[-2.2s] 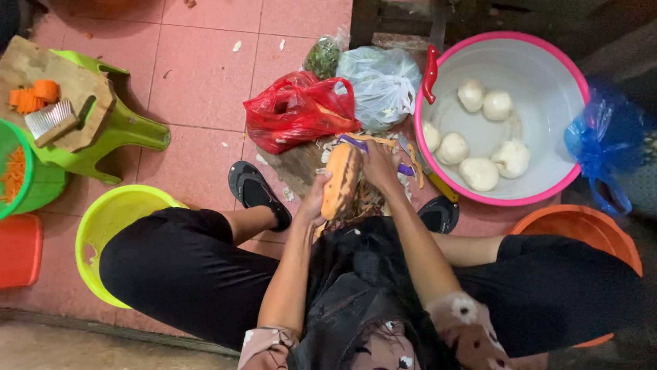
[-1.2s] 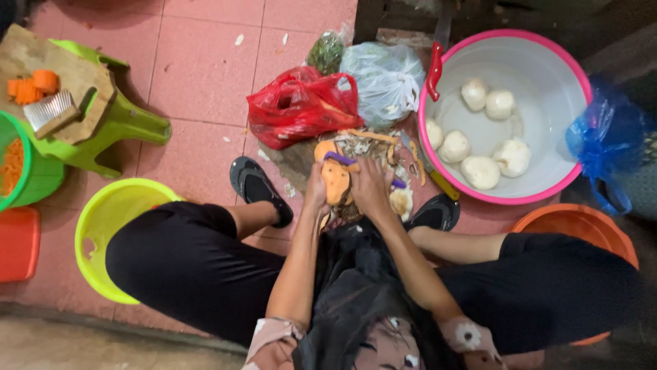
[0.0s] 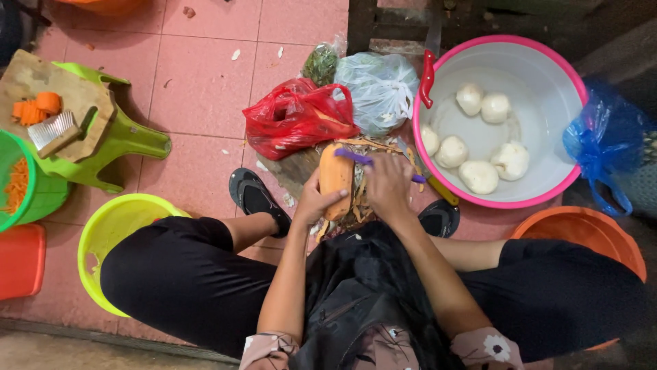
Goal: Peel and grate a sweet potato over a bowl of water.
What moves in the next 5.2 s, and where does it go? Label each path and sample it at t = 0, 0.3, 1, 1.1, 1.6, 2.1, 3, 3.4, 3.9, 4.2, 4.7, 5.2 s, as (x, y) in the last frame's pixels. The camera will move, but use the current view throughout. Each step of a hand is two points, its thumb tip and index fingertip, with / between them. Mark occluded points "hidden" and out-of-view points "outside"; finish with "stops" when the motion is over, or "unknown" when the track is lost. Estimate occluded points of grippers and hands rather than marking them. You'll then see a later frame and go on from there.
orange sweet potato: (336, 181) (337, 190) (337, 183) (341, 186) (335, 184) (337, 186) (318, 174) (323, 187) (330, 193) (325, 190) (320, 188) (317, 189)
purple peeler: (368, 161) (369, 156) (373, 163) (369, 163) (379, 162) (363, 166) (390, 174) (354, 201) (350, 185) (347, 177) (383, 172) (339, 203)
left hand: (347, 197)/(334, 169) (352, 201)/(342, 184) (344, 199)/(327, 169) (348, 202)/(332, 170) (340, 198)/(327, 169) (341, 200)/(329, 170) (317, 177)/(318, 168) (302, 173)/(319, 172) (314, 175)/(330, 174) (310, 172)/(327, 173) (302, 171)/(322, 172) (297, 175)/(315, 173)
right hand: (364, 165)/(367, 157) (368, 161)/(370, 153) (370, 167)/(375, 165) (367, 167)/(370, 166) (379, 166)/(382, 166) (360, 171)/(364, 164) (384, 175)/(393, 162) (350, 206)/(354, 196) (347, 188)/(350, 178) (343, 181)/(344, 174) (376, 168)/(380, 168) (335, 206)/(344, 207)

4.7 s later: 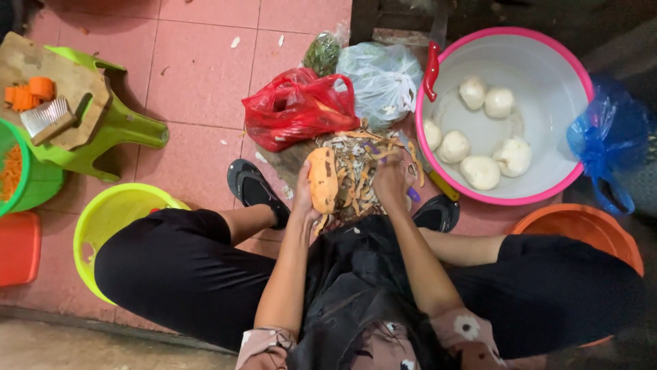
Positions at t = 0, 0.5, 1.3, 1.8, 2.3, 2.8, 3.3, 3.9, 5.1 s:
orange sweet potato: (323, 180) (320, 180) (324, 181) (323, 177) (321, 173) (328, 173) (329, 181) (332, 176) (310, 160)
purple peeler: (388, 164) (343, 196) (346, 178) (372, 160) (349, 167) (350, 182) (393, 145) (356, 160) (360, 188)
left hand: (306, 163)/(326, 163) (300, 166)/(318, 164) (305, 163)/(325, 162) (308, 158)/(307, 171) (303, 160)/(309, 171) (309, 159)/(330, 159) (310, 165)/(334, 165) (313, 160)/(336, 162) (289, 153)/(306, 150)
right hand: (380, 160)/(385, 161) (339, 199)/(348, 200) (339, 182)/(347, 177) (362, 163)/(375, 159) (327, 189)/(350, 166) (344, 189)/(349, 180) (389, 150)/(392, 152) (351, 165)/(357, 157) (357, 194)/(362, 183)

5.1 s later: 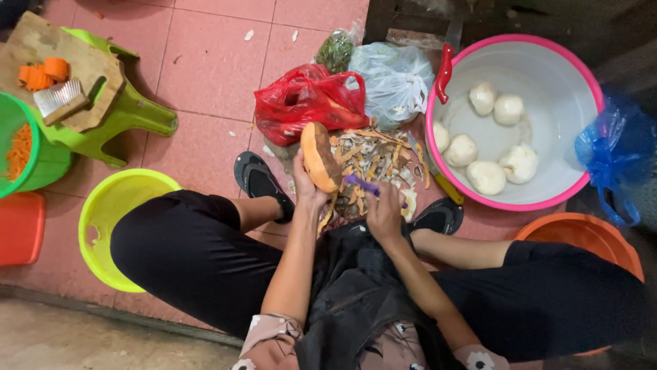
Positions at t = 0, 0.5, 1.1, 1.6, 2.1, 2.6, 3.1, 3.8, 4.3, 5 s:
orange sweet potato: (320, 157) (336, 174) (332, 173) (331, 175) (347, 173) (349, 173) (352, 169) (328, 167) (329, 166) (337, 173)
purple peeler: (370, 187) (355, 177) (385, 159) (354, 170) (366, 160) (384, 149) (385, 151) (366, 189) (359, 180) (360, 166)
left hand: (300, 149)/(317, 147) (321, 160)/(336, 162) (319, 161)/(336, 166) (316, 159)/(332, 164) (342, 168)/(338, 160) (349, 183)/(340, 155) (347, 175)/(344, 157) (314, 160)/(326, 162) (316, 162)/(320, 166) (326, 163)/(337, 166)
right hand: (366, 193)/(371, 182) (350, 180)/(352, 171) (377, 155)/(380, 152) (349, 174)/(351, 164) (359, 163)/(364, 154) (380, 152)/(387, 145) (356, 163)/(384, 144) (362, 194)/(367, 183) (355, 184)/(358, 173) (357, 168)/(359, 160)

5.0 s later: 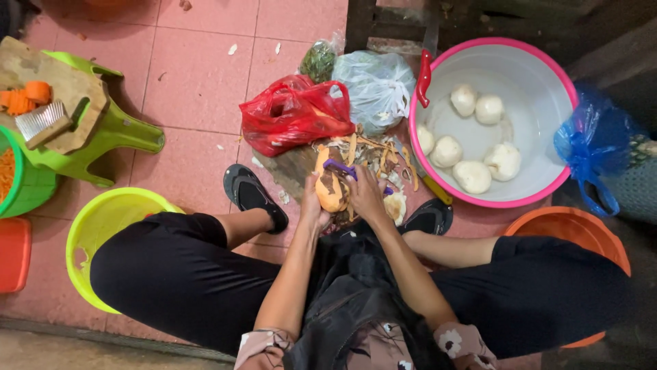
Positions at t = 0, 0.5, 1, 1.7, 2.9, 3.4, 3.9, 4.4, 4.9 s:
purple peeler: (351, 173) (372, 166) (345, 185) (379, 168) (361, 172) (344, 173) (385, 159) (340, 181) (339, 174)
left hand: (317, 172)/(328, 174) (306, 168)/(324, 170) (307, 171)/(322, 173) (303, 166)/(320, 165) (305, 164)/(316, 159) (312, 170)/(320, 163) (312, 173)/(324, 167) (307, 171)/(313, 163) (304, 171)/(312, 165)
right hand: (348, 176)/(350, 167) (369, 169)/(372, 168) (342, 189)/(342, 180) (373, 169)/(373, 165) (359, 175)/(362, 167) (340, 176)/(342, 168) (384, 166)/(389, 158) (334, 186)/(336, 178) (334, 179)/(337, 173)

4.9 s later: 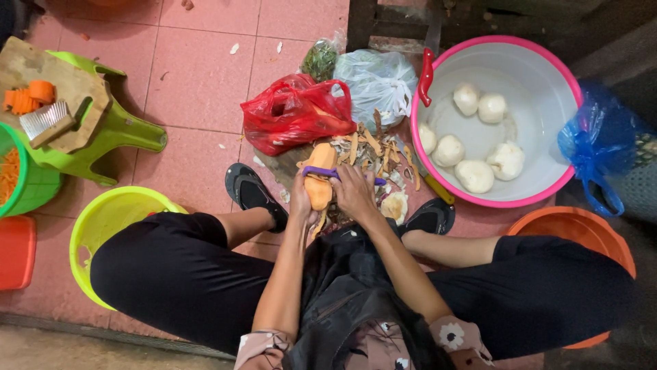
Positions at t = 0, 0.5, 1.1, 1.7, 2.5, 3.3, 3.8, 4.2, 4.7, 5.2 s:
orange sweet potato: (320, 178) (322, 172) (332, 191) (326, 179) (316, 175) (330, 182) (315, 172) (324, 178) (330, 184) (328, 184)
purple peeler: (336, 174) (374, 135) (371, 149) (380, 158) (347, 191) (363, 146) (340, 184) (339, 172) (367, 136) (396, 147)
left hand: (300, 171)/(309, 165) (305, 170)/(309, 157) (344, 199)/(332, 170) (319, 177)/(321, 167) (300, 170)/(309, 166) (315, 172)/(333, 174) (297, 164)/(305, 161) (306, 166)/(315, 162) (327, 183)/(325, 165) (330, 188)/(326, 161)
right hand: (330, 178)/(334, 172) (369, 138)/(375, 134) (365, 153)/(373, 151) (377, 164)/(384, 158) (345, 193)/(349, 184) (358, 148)/(361, 142) (337, 190)/(339, 182) (336, 177)/(341, 170) (363, 140)/(365, 145) (392, 152)/(395, 152)

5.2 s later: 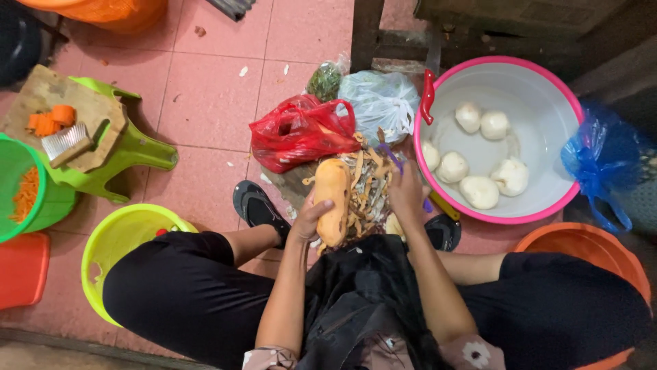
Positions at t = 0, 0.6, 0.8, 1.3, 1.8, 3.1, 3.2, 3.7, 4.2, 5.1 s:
orange sweet potato: (332, 200) (328, 195) (322, 184) (325, 184) (324, 188) (295, 180) (293, 181) (290, 176) (297, 189) (310, 180)
purple peeler: (398, 165) (387, 168) (358, 199) (346, 189) (346, 167) (336, 221) stops
yellow-handled knife: (433, 194) (433, 194) (433, 194) (433, 194) (433, 194) (433, 194) (433, 194) (414, 205) (402, 218) (280, 247)
left hand: (333, 204)/(330, 178) (314, 184)/(336, 183) (305, 177)/(326, 175) (310, 179)/(331, 177) (310, 178)/(330, 181) (273, 180)/(293, 170) (270, 179)/(294, 170) (255, 174)/(293, 159) (260, 182)/(304, 169) (320, 186)/(298, 168)
right hand: (394, 169)/(398, 169) (385, 174)/(389, 169) (355, 204)/(357, 196) (340, 192)/(345, 186) (342, 170)/(347, 168) (386, 195)/(388, 194) (417, 206)/(423, 200) (437, 211)/(439, 211) (416, 224)/(425, 210) (383, 240)/(358, 215)

